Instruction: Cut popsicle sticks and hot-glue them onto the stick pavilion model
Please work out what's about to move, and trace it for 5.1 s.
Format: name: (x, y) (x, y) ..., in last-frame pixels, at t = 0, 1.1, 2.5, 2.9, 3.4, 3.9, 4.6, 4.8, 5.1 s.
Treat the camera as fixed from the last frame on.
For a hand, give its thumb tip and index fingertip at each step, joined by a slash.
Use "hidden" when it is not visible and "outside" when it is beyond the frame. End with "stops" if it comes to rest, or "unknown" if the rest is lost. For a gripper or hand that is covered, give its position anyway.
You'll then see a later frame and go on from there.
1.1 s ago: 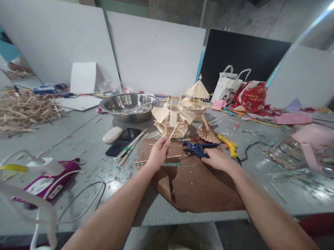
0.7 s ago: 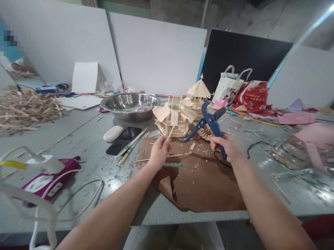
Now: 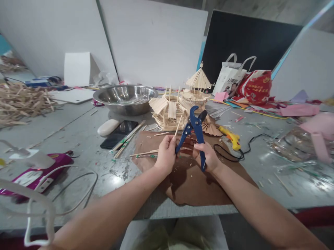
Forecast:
blue cutter: (196, 130) (191, 136) (185, 141) stops
short wooden stick: (178, 126) (180, 124) (185, 127) (185, 126) (186, 128) (187, 128) (186, 126) (187, 126) (186, 129)
right hand: (194, 146)/(190, 141) (198, 150)/(193, 133) (194, 154)/(189, 140) (193, 155)/(190, 144) (195, 155)/(190, 139) (195, 155)/(189, 141) (193, 154)/(190, 143) (195, 155)/(190, 140) (196, 156)/(188, 140)

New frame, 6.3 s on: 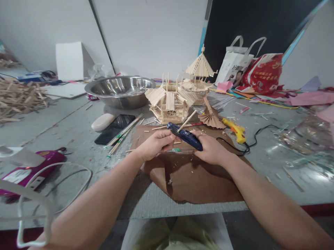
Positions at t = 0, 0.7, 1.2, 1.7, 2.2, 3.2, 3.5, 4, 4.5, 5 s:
short wooden stick: (186, 122) (186, 121) (184, 121) (187, 124) (191, 124) (184, 124) (179, 123) (188, 132) (185, 141) (190, 139)
left hand: (176, 137)/(178, 143) (175, 134)/(175, 142) (174, 134)/(172, 142) (174, 134)/(174, 137) (176, 134)/(173, 135) (176, 135)/(173, 146) (174, 132)/(173, 138) (177, 139)/(174, 144) (183, 144)/(176, 147) (175, 137)/(170, 141)
right hand: (196, 151)/(187, 136) (195, 151)/(189, 138) (194, 149)/(192, 140) (198, 151)/(185, 133) (200, 150)/(189, 128) (197, 148)/(187, 128) (196, 145)/(195, 128) (197, 132)/(197, 129) (187, 142)/(188, 143) (190, 138)/(192, 141)

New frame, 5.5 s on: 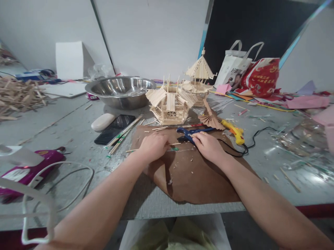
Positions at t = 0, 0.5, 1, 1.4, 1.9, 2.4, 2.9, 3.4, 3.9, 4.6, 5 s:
short wooden stick: (193, 134) (198, 129) (193, 136) (214, 125) (207, 127) (205, 128) (203, 128) (201, 128) (191, 135) stops
long wooden stick: (151, 147) (176, 130) (185, 139) (187, 138) (183, 145) (182, 148) (180, 147) (186, 134) (184, 139) stops
left hand: (168, 144)/(167, 143) (172, 133)/(170, 136) (181, 143)/(184, 142) (167, 140)/(163, 147) (158, 136)/(159, 130) (165, 138)/(163, 129) (166, 131)/(165, 130) (175, 143)/(181, 143) (181, 144)/(182, 146) (181, 143)/(181, 149) (179, 144)/(182, 144)
right hand: (194, 139)/(191, 139) (197, 132)/(193, 132) (191, 138)/(188, 140) (212, 124)/(209, 127) (205, 127)/(203, 129) (203, 128)/(201, 131) (202, 128)/(199, 131) (200, 129)/(196, 130) (191, 137)/(188, 137) (191, 135)/(189, 137) (193, 133)/(192, 135)

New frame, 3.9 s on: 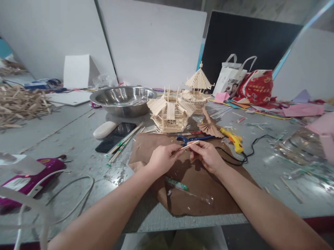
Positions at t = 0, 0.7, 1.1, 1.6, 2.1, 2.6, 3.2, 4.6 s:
left hand: (182, 152)/(182, 154) (182, 152)/(181, 158) (179, 152)/(182, 152) (180, 150)/(176, 158) (181, 150)/(175, 159) (180, 149)/(175, 159) (181, 150)/(179, 157) (180, 149)/(177, 157)

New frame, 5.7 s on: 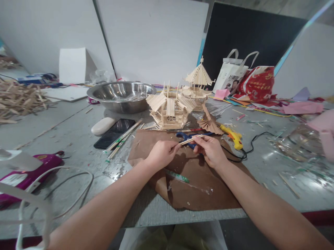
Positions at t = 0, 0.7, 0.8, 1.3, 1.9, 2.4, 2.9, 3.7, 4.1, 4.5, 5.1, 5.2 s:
blue cutter: (188, 139) (188, 139) (190, 140) (194, 135) (221, 118) (213, 121) (212, 122) (205, 124) (189, 137) (186, 140) stops
short wooden stick: (190, 140) (186, 164) stops
long wooden stick: (183, 144) (179, 131) (179, 131) (175, 123) (176, 122) (188, 132) (184, 127) (179, 123) (180, 124) (184, 128) stops
left hand: (180, 146)/(175, 154) (174, 137)/(169, 149) (173, 137)/(167, 149) (169, 132)/(166, 143) (170, 133)/(171, 136) (179, 141)/(180, 144) (174, 138)/(177, 138) (174, 135)/(173, 144) (174, 135)/(172, 145) (177, 138)/(173, 151) stops
right hand: (194, 137)/(192, 139) (191, 145)/(190, 138) (196, 145)/(197, 140) (203, 146)/(205, 143) (218, 131)/(210, 124) (211, 134)/(204, 126) (212, 134)/(204, 126) (200, 142)/(198, 138) (197, 151)/(190, 134) (196, 155)/(188, 137) (195, 155)/(189, 142) (194, 155)/(189, 142)

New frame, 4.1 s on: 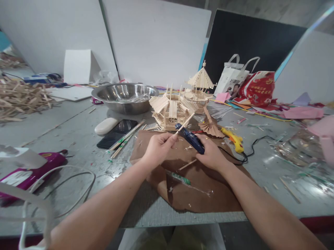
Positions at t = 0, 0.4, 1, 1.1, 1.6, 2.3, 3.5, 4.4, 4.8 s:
long wooden stick: (183, 126) (187, 129) (186, 129) (186, 129) (187, 127) (191, 128) (192, 129) (188, 128) (191, 129)
right hand: (198, 153)/(192, 136) (197, 157)/(190, 139) (197, 156)/(191, 143) (196, 156)/(191, 144) (196, 154)/(193, 142) (197, 155)/(192, 141) stops

